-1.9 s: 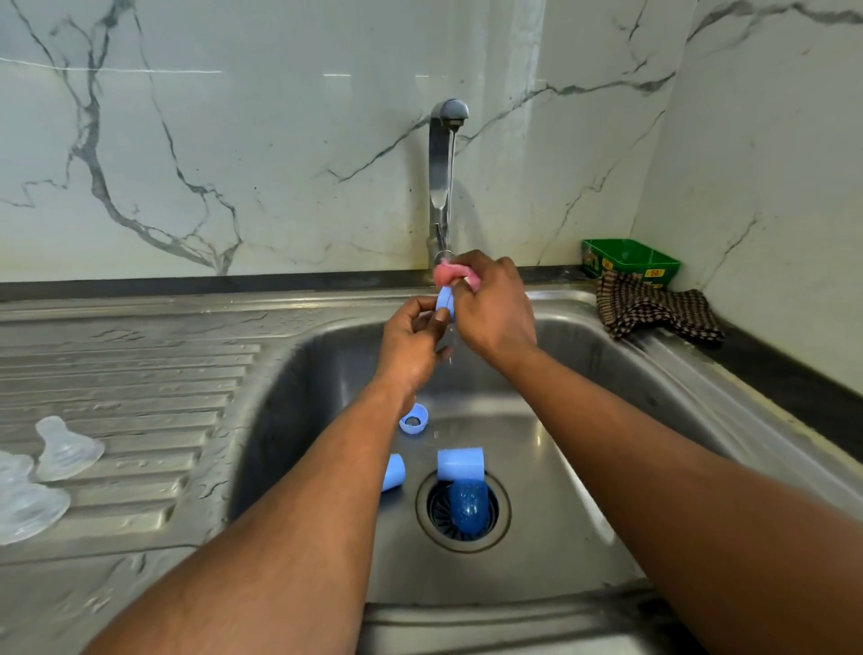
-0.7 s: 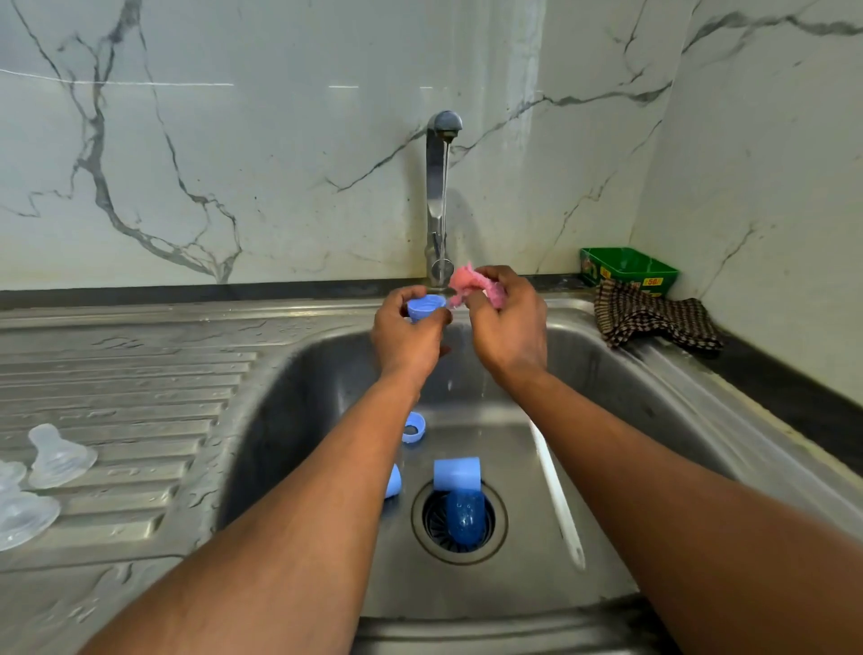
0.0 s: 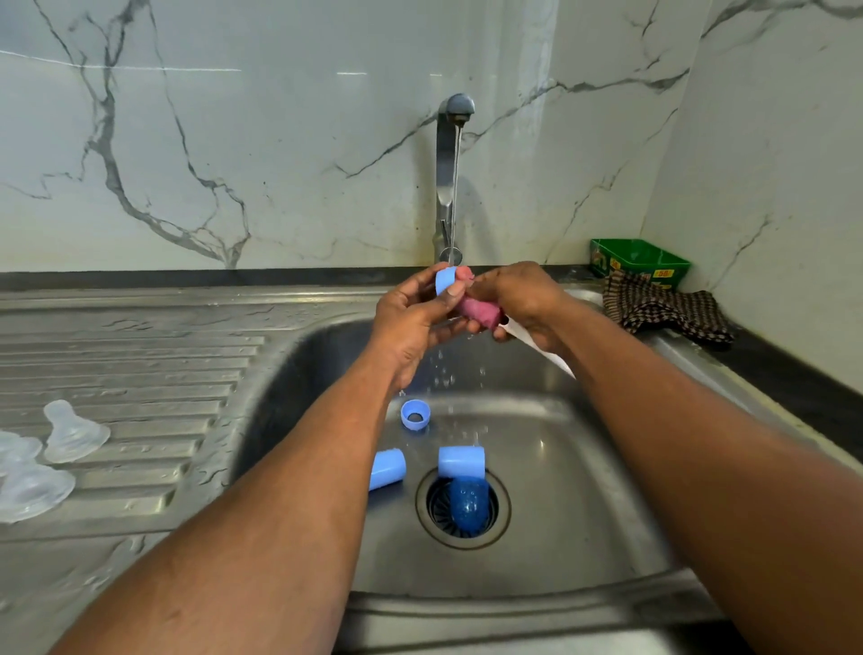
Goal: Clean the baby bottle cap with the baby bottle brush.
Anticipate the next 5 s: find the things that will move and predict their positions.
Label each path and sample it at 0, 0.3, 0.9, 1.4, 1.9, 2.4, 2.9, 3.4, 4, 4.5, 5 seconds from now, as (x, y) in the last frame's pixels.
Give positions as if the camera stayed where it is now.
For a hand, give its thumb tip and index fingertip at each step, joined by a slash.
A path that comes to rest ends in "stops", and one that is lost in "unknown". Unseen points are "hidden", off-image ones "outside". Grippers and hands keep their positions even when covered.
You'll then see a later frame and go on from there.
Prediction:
bottle brush with pink sponge head and white handle: (477, 309) (454, 293) (478, 316) (473, 303) (462, 312) (459, 311) (452, 317) (454, 316) (449, 310) (459, 299) (452, 303)
light blue bottle cap ring: (446, 281) (422, 278) (468, 283) (450, 305) (442, 298) (451, 281) (425, 319) (433, 303) (430, 296) (436, 299) (419, 297)
left hand: (461, 292)/(454, 275) (439, 273)/(444, 275) (473, 298)/(474, 269) (452, 282)/(457, 306) (444, 273)/(453, 286) (441, 286)/(449, 260) (437, 292)/(444, 315) (423, 289)/(446, 294) (418, 282)/(446, 291) (426, 284)/(452, 296) (406, 284)/(428, 293)
right hand: (466, 289)/(465, 302) (455, 312)/(439, 294) (483, 295)/(488, 322) (484, 303)/(495, 300) (469, 304)/(483, 322) (471, 299)/(475, 321) (458, 313)/(474, 314) (459, 318)/(478, 325) (452, 299)/(474, 315) (463, 285)/(482, 303) (462, 308)/(491, 312)

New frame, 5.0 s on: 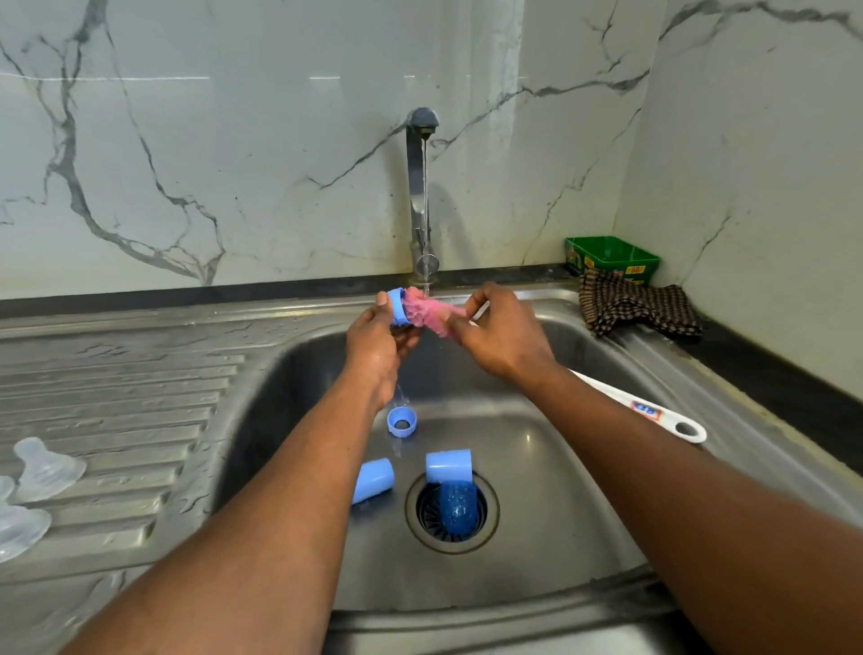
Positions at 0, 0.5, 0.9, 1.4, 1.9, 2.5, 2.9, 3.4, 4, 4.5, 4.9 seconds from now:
bottle brush with pink sponge head and white handle: (430, 312) (443, 315) (444, 326) (449, 318) (458, 315) (429, 295) (443, 293) (449, 304) (341, 370) (249, 397) (322, 384)
light blue bottle cap ring: (398, 307) (414, 311) (425, 309) (433, 309) (429, 305) (412, 305) (429, 308) (421, 292) (282, 325) (208, 357) (151, 381)
left hand: (384, 295)/(406, 302) (401, 299)/(428, 302) (411, 300)/(443, 309) (423, 296)/(447, 310) (426, 306)/(429, 295) (440, 307)/(413, 296) (457, 314)/(443, 300) (427, 297)/(427, 295) (323, 342)/(308, 328) (190, 366)/(156, 348) (283, 353)/(280, 324)
right hand: (440, 316)/(468, 318) (440, 332)/(460, 316) (442, 336)/(424, 310) (445, 323)/(436, 306) (447, 314)/(435, 311) (445, 312)/(413, 278) (461, 314)/(430, 266) (473, 324)/(446, 285) (355, 373)/(316, 339) (259, 408)/(228, 370) (329, 389)/(297, 366)

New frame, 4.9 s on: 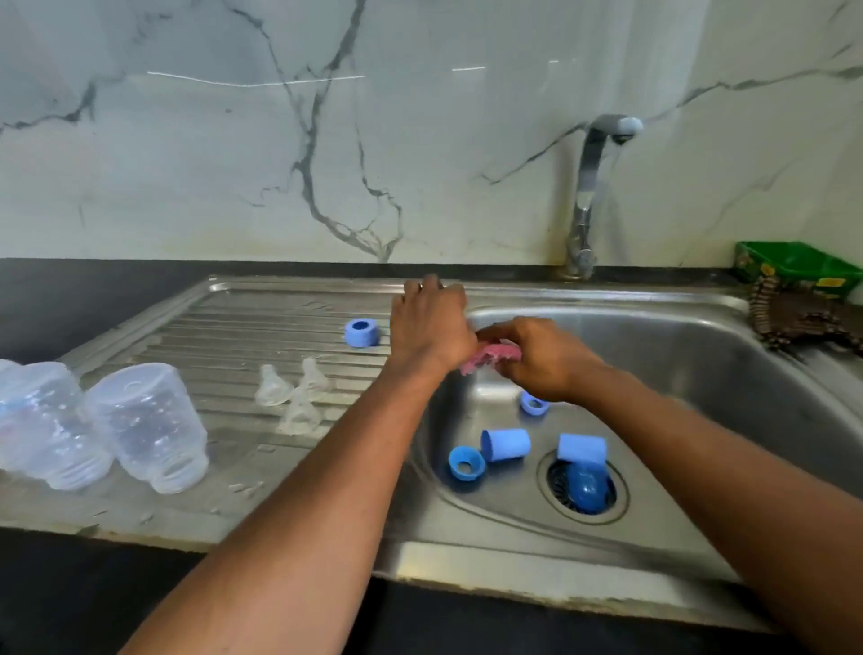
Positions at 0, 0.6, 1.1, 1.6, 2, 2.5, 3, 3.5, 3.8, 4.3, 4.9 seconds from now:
bottle brush with pink sponge head and white handle: (491, 354) (577, 407) (579, 396) (637, 305) (589, 299) (598, 296) (581, 304) (603, 291) (583, 307) (586, 303) (611, 294)
bright sky-blue bottle cap ring: (467, 463) (467, 463) (475, 436) (588, 317) (566, 307) (583, 315) (568, 306) (567, 302) (568, 309) (570, 322) (583, 292)
left hand: (463, 324)/(460, 300) (513, 487)/(483, 418) (498, 440)/(479, 426) (581, 316)/(591, 312) (561, 302)/(572, 294) (574, 298)/(594, 303) (561, 287)/(588, 306) (575, 307)/(574, 300) (582, 321)/(573, 299) (584, 287)/(577, 313) (583, 285)/(596, 294)
right hand: (497, 358)/(470, 336) (587, 415)/(564, 394) (594, 401)/(569, 381) (650, 317)/(635, 284) (597, 316)/(584, 288) (590, 310)/(589, 290) (568, 312)/(571, 282) (581, 315)/(592, 280) (585, 319)/(572, 292) (576, 311)/(569, 281) (584, 295)/(599, 280)

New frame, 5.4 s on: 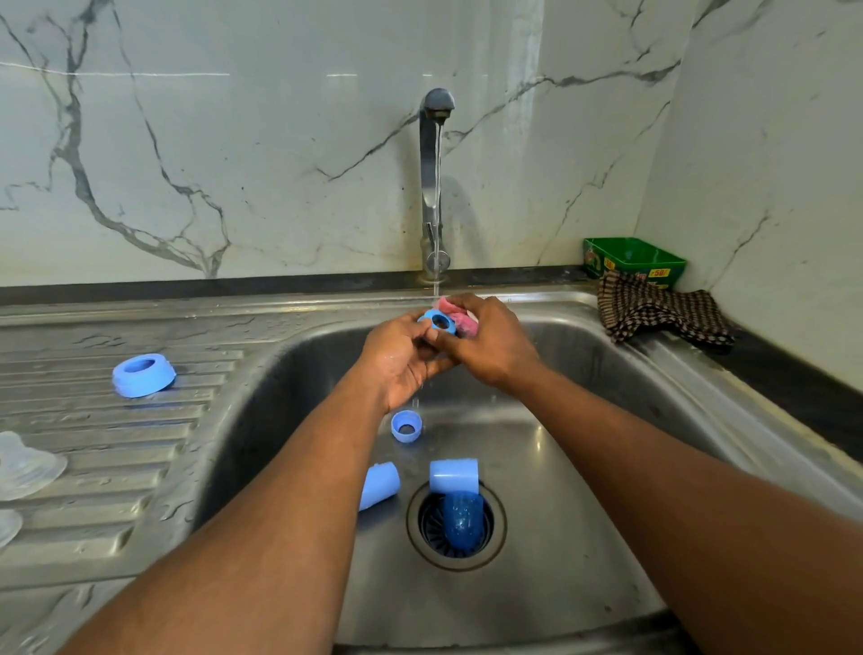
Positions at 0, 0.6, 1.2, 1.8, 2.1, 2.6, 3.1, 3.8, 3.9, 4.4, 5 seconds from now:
bottle brush with pink sponge head and white handle: (458, 315) (438, 311) (434, 307) (457, 281) (458, 290) (457, 317) (420, 337) (422, 330) (427, 317) (463, 306) (434, 319)
bright sky-blue bottle cap ring: (437, 321) (428, 320) (422, 320) (431, 297) (429, 324) (431, 305) (398, 312) (407, 320) (419, 312) (436, 295) (415, 313)
left hand: (428, 325)/(449, 315) (421, 309)/(438, 309) (419, 294)/(429, 292) (454, 303)/(433, 295) (454, 339)/(427, 312) (421, 281)/(438, 286) (393, 302)/(407, 316) (401, 283)/(419, 313) (409, 277)/(430, 300) (431, 286)/(440, 269) (403, 291)/(420, 289)
right hand: (428, 331)/(442, 299) (426, 327)/(433, 301) (427, 330)/(429, 295) (447, 294)/(434, 277) (464, 307)/(460, 281) (442, 294)/(431, 306) (417, 343)/(393, 328) (415, 328)/(410, 331) (422, 320)/(425, 336) (448, 293)/(443, 302) (428, 331)/(407, 320)

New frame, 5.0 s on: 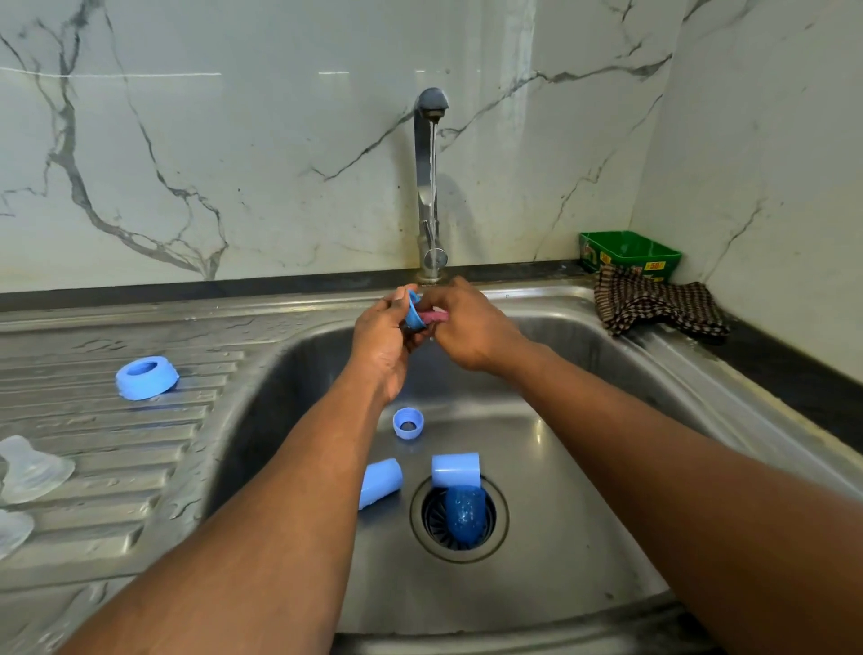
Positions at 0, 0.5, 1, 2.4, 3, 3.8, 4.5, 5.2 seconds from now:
bottle brush with pink sponge head and white handle: (433, 316) (446, 300) (457, 315) (431, 312) (261, 430) (306, 438) (464, 408) (455, 412)
bright sky-blue bottle cap ring: (414, 311) (434, 310) (428, 305) (419, 305) (206, 345) (176, 378) (151, 406) (151, 406)
light blue bottle cap ring: (407, 423) (407, 423) (407, 423) (407, 423) (407, 423) (407, 423) (407, 423) (423, 374)
left hand: (402, 288)/(418, 287) (428, 280)/(451, 294) (417, 283)/(442, 293) (408, 290)/(435, 291) (219, 343)/(209, 335) (183, 398)/(171, 366) (413, 438)/(393, 407) (413, 462)/(404, 454)
right hand: (427, 327)/(406, 317) (439, 325)/(436, 298) (437, 310)/(441, 318) (426, 321)/(425, 335) (275, 430)/(239, 426) (336, 444)/(285, 424) (480, 409)/(459, 395) (457, 418)/(461, 396)

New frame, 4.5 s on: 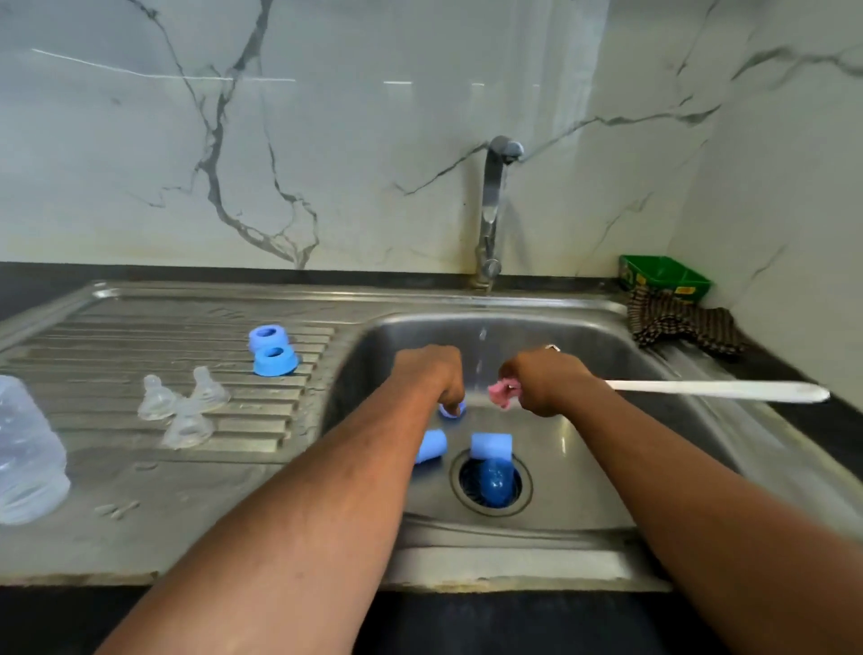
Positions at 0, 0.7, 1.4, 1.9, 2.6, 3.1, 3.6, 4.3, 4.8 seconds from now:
bottle brush with pink sponge head and white handle: (504, 392) (496, 396) (512, 285) (497, 294) (507, 304) (498, 290) (498, 280) (507, 293) (516, 277)
light blue bottle cap ring: (452, 408) (470, 365) (491, 317) (470, 302) (482, 300) (479, 305) (485, 299) (484, 293) (492, 292)
left hand: (461, 410)/(445, 385) (454, 436)/(447, 428) (491, 307)/(493, 299) (475, 290)/(477, 286) (484, 287)/(489, 294) (475, 282)/(492, 289) (483, 277)/(504, 290) (478, 275)/(492, 285) (491, 285)/(501, 286)
right hand: (518, 393)/(501, 381) (498, 400)/(501, 384) (518, 301)/(510, 266) (496, 304)/(484, 287) (494, 309)/(487, 302) (491, 297)/(485, 286) (502, 284)/(496, 261) (495, 280)/(496, 285) (517, 274)/(509, 260)

